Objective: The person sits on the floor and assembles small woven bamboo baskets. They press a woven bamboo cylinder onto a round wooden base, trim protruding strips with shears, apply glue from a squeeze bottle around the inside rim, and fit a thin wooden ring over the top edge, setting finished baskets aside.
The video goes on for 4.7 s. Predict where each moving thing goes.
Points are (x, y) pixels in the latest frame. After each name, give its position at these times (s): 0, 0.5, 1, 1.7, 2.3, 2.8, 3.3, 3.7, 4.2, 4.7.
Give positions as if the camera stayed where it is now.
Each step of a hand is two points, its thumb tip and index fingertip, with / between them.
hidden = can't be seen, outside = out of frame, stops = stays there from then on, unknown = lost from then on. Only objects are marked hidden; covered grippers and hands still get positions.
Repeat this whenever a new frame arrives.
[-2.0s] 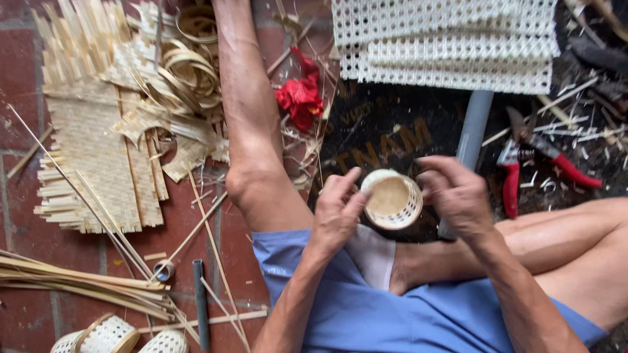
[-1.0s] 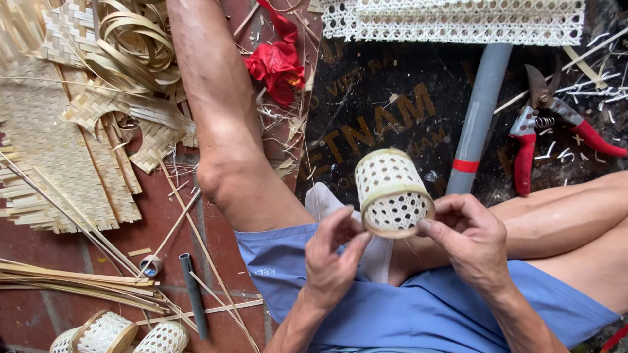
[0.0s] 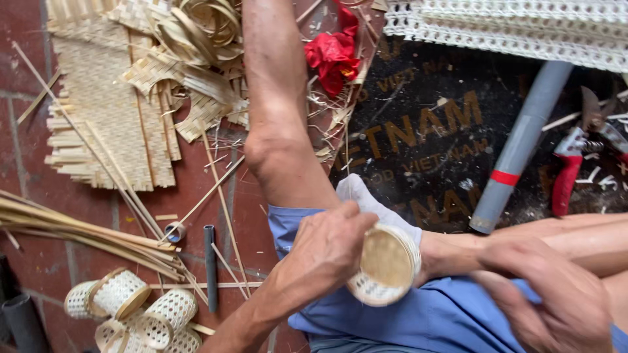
small woven bamboo basket: (385, 265) (392, 277) (388, 281) (396, 289) (400, 307) (402, 313) (404, 315) (438, 188) (435, 187) (435, 202)
left hand: (360, 235)/(372, 222) (375, 244)/(370, 238) (365, 255)/(366, 243) (387, 257)/(387, 253) (390, 313)/(399, 283) (392, 322)/(393, 294) (394, 315)/(395, 291) (425, 184)/(439, 163) (425, 168)/(428, 153) (410, 213)/(411, 184)
right hand: (473, 274)/(475, 255) (398, 238)/(408, 233) (394, 251)/(406, 248) (410, 265)/(415, 257) (415, 303)/(415, 284) (431, 315)/(431, 303) (427, 305)/(429, 293) (461, 187)/(463, 182) (463, 175)/(465, 170) (466, 194)/(465, 192)

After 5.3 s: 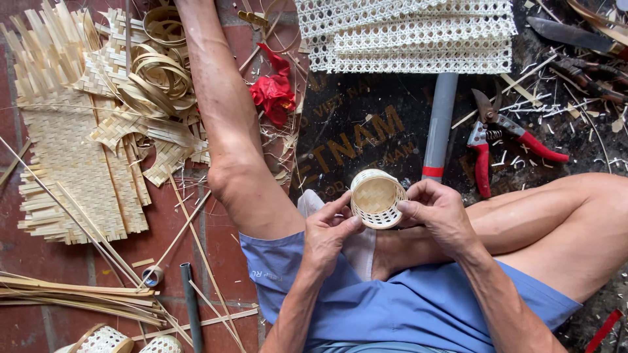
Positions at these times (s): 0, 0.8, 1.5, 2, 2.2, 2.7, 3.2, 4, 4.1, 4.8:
small woven bamboo basket: (377, 199) (380, 198) (383, 215) (390, 192) (399, 199) (404, 249) (397, 265) (386, 272) (389, 272) (357, 254)
glue squeeze bottle with red cap: hidden hidden outside (609, 61) (573, 103) (481, 208) (460, 218) (487, 233) (485, 233) (469, 255)
left hand: (360, 219)/(353, 192) (359, 219)/(354, 196) (390, 241)/(366, 179) (404, 217)/(355, 145) (416, 246)/(363, 156) (415, 286)/(368, 203) (407, 299)/(363, 218) (401, 308)/(352, 223) (404, 307)/(356, 223) (384, 267)/(307, 214)
right hand: (403, 204)/(405, 201) (399, 217)/(407, 199) (430, 187)/(419, 173) unknown

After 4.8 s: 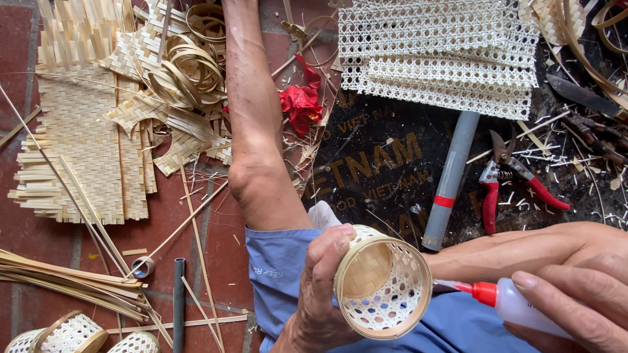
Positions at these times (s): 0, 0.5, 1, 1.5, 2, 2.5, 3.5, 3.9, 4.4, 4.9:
small woven bamboo basket: (381, 282) (381, 281) (389, 271) (394, 271) (418, 284) (418, 289) (413, 328) (413, 329) (411, 326) (396, 315)
glue squeeze bottle with red cap: (527, 306) (519, 311) (480, 332) (483, 332) (465, 319) (472, 326) hidden hidden hidden hidden
left hand: (401, 297)/(341, 238) (400, 291)/(339, 240) (413, 306)/(349, 225) (415, 315)/(355, 225) (437, 327)/(382, 239) (431, 326)/(386, 244) outside/(399, 274) outside/(398, 279) outside/(402, 295) (395, 338)/(353, 303)
right hand: (491, 305)/(432, 276) (505, 311)/(450, 281) (493, 336)/(456, 319) (485, 347)/(462, 327) (472, 319)/(446, 304) (491, 315)/(471, 289) (428, 332)/(425, 309) (449, 347)/(429, 326) outside/(447, 341) outside/(390, 328)

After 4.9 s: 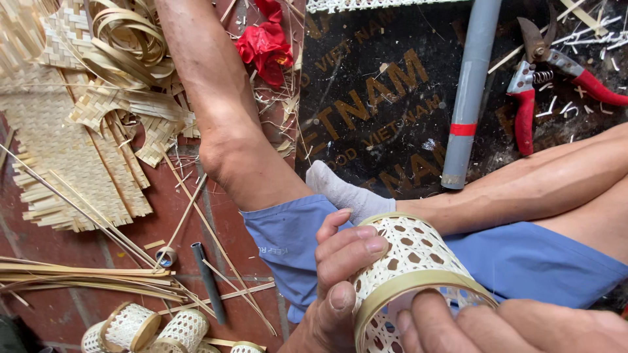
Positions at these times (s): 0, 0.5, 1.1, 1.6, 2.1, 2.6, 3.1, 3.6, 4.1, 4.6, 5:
small woven bamboo basket: (412, 279) (410, 278) (366, 207) (365, 175) (354, 179) (347, 183) (360, 187) (366, 153) (382, 121) (382, 119) (385, 115)
glue squeeze bottle with red cap: hidden hidden (499, 257) (436, 230) (454, 213) (457, 212) (462, 193) (547, 40) outside (604, 9) outside
left hand: (417, 302)/(343, 286) (412, 297)/(348, 279) (361, 251)/(337, 174) (307, 190)/(383, 159) (301, 196)/(364, 161) (298, 202)/(351, 162) (304, 199)/(372, 164) (322, 162)/(365, 137) (355, 143)/(401, 136) (375, 119)/(342, 94) (381, 109)/(365, 83)
right hand: (426, 321)/(406, 296) (421, 324)/(428, 302) (483, 278)/(489, 251) (452, 250)/(458, 208) (456, 231)/(456, 188) (461, 228)/(467, 189) (468, 200)/(489, 172) (521, 58)/(536, 23) outside (558, 52)/(583, 31) (409, 95)/(402, 69)

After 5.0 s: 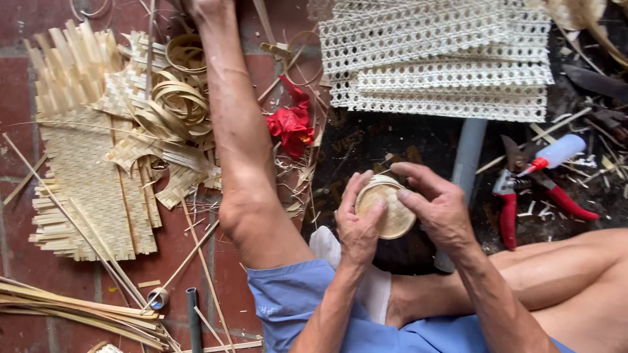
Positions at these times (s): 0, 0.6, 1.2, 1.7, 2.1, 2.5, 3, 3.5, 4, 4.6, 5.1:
small woven bamboo basket: (385, 207) (387, 213) (386, 211) (385, 211) (387, 208) (396, 227) (395, 292) (406, 319) (434, 351) outside outside
glue squeeze bottle with red cap: (558, 152) (558, 152) (558, 152) (558, 152) (558, 152) (558, 152) (558, 146) (564, 211) (536, 330) outside (517, 352)
left hand: (381, 202)/(369, 176) (381, 199)/(374, 181) (376, 196)/(372, 175) (374, 202)/(376, 179) (381, 206)/(365, 176) (403, 286)/(365, 194) outside/(369, 231) outside/(379, 253) outside/(399, 289) outside/(414, 294) outside/(402, 303)
right hand: (406, 194)/(402, 171) (389, 194)/(385, 182) (389, 195)/(383, 180) (402, 187)/(389, 177) (404, 208)/(403, 179) (449, 199)/(406, 188) (559, 150)/(547, 125) (533, 217)/(546, 191) (523, 345)/(516, 292) outside/(499, 327) outside/(486, 310)

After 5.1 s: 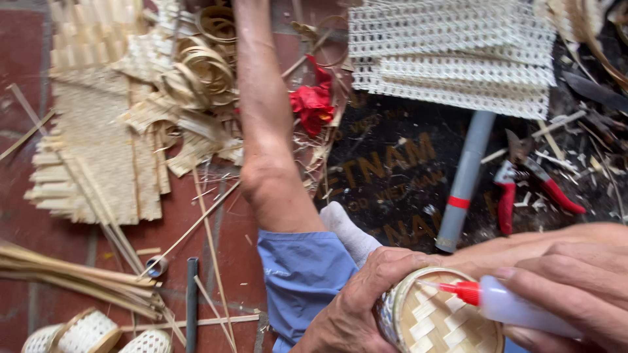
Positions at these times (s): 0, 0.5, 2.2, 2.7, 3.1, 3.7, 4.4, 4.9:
small woven bamboo basket: (440, 314) (146, 321) hidden hidden hidden hidden hidden hidden
white cane webbing strip: (434, 29) (434, 29) (434, 29) (456, 18) (461, 63) (357, 165) (93, 332) (310, 261)
left hand: (422, 352)/(416, 261) (172, 320)/(130, 311) (308, 210)/(306, 197) (383, 201)/(384, 190) (350, 187)/(358, 177) (343, 188)/(342, 176) outside/(64, 347) (260, 217)/(258, 196)
right hand: (514, 322)/(489, 270) (357, 219)/(355, 200) outside (521, 12)/(539, 12) (507, 109)/(510, 111) (468, 247)/(472, 240) (232, 320)/(196, 313) (360, 325)/(343, 318)

